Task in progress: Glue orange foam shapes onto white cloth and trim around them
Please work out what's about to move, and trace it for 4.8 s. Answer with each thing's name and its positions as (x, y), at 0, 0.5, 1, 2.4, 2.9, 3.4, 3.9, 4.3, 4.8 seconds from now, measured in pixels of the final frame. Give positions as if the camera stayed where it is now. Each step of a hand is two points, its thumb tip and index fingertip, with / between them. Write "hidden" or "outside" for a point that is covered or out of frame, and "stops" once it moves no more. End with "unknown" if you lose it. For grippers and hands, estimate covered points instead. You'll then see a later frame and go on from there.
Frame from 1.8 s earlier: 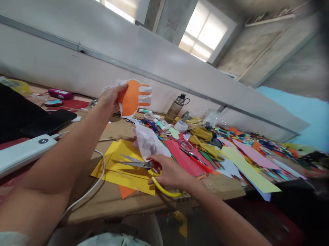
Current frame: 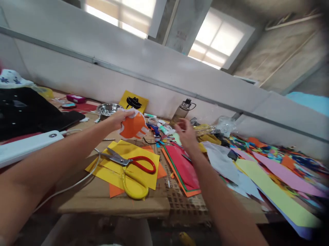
orange foam shape on white cloth backing: (134, 126) (137, 140) (148, 136) (136, 144) (138, 139) (149, 130) (144, 131) (133, 115) (131, 113)
left hand: (136, 113)/(135, 114) (138, 119)/(136, 120) (117, 115)/(124, 123) (132, 121)/(132, 117) (131, 122)/(133, 122) (142, 126)/(141, 138) (144, 128)/(150, 128) (131, 113)/(136, 110) (128, 110)/(133, 107)
right hand: (176, 126)/(179, 120) (142, 136)/(143, 135) (154, 129)/(155, 128) (142, 137)/(146, 133) (146, 136)/(150, 132) (157, 130)/(161, 128) (149, 134)/(154, 131) (139, 144)/(141, 144) (133, 179)/(126, 161)

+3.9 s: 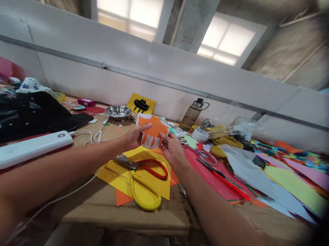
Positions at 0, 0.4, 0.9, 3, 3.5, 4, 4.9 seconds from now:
orange foam shape on white cloth backing: (154, 129) (141, 113) (139, 110) (144, 136) (138, 138) stops
large scissors with red and yellow handles: (134, 167) (134, 167) (135, 167) (172, 129) (165, 130) (166, 130) (161, 131)
left hand: (153, 126)/(160, 127) (139, 112)/(144, 109) (136, 109)/(140, 106) (145, 129)/(144, 132) (161, 118)/(160, 120) (142, 99)/(140, 101) (159, 119)/(159, 121)
right hand: (159, 133)/(164, 131) (148, 145)/(150, 145) (143, 184)/(134, 163) (163, 128)/(168, 122) (158, 131)/(159, 126) (174, 127)/(159, 127) (161, 134)/(152, 131)

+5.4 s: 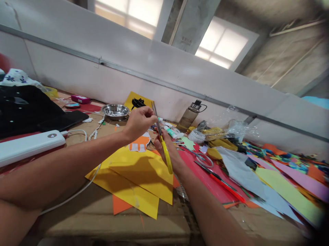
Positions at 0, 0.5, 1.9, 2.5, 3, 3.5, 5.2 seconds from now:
orange foam shape on white cloth backing: (140, 142) (140, 142) (138, 139) (154, 130) (163, 130) (158, 101) (154, 101)
large scissors with red and yellow handles: (160, 135) (170, 133) (172, 134) (181, 136) (190, 135) (179, 131) hidden
left hand: (153, 118)/(153, 120) (151, 102)/(148, 109) (132, 132)/(130, 131) (149, 116)/(154, 116) (161, 129)/(168, 127) (155, 99)/(161, 96) (158, 105)/(153, 99)
right hand: (154, 139)/(154, 130) (164, 140)/(171, 127) (166, 130)/(168, 130) (169, 131)/(174, 128) (176, 130)/(180, 129) (169, 129)/(172, 125) unknown

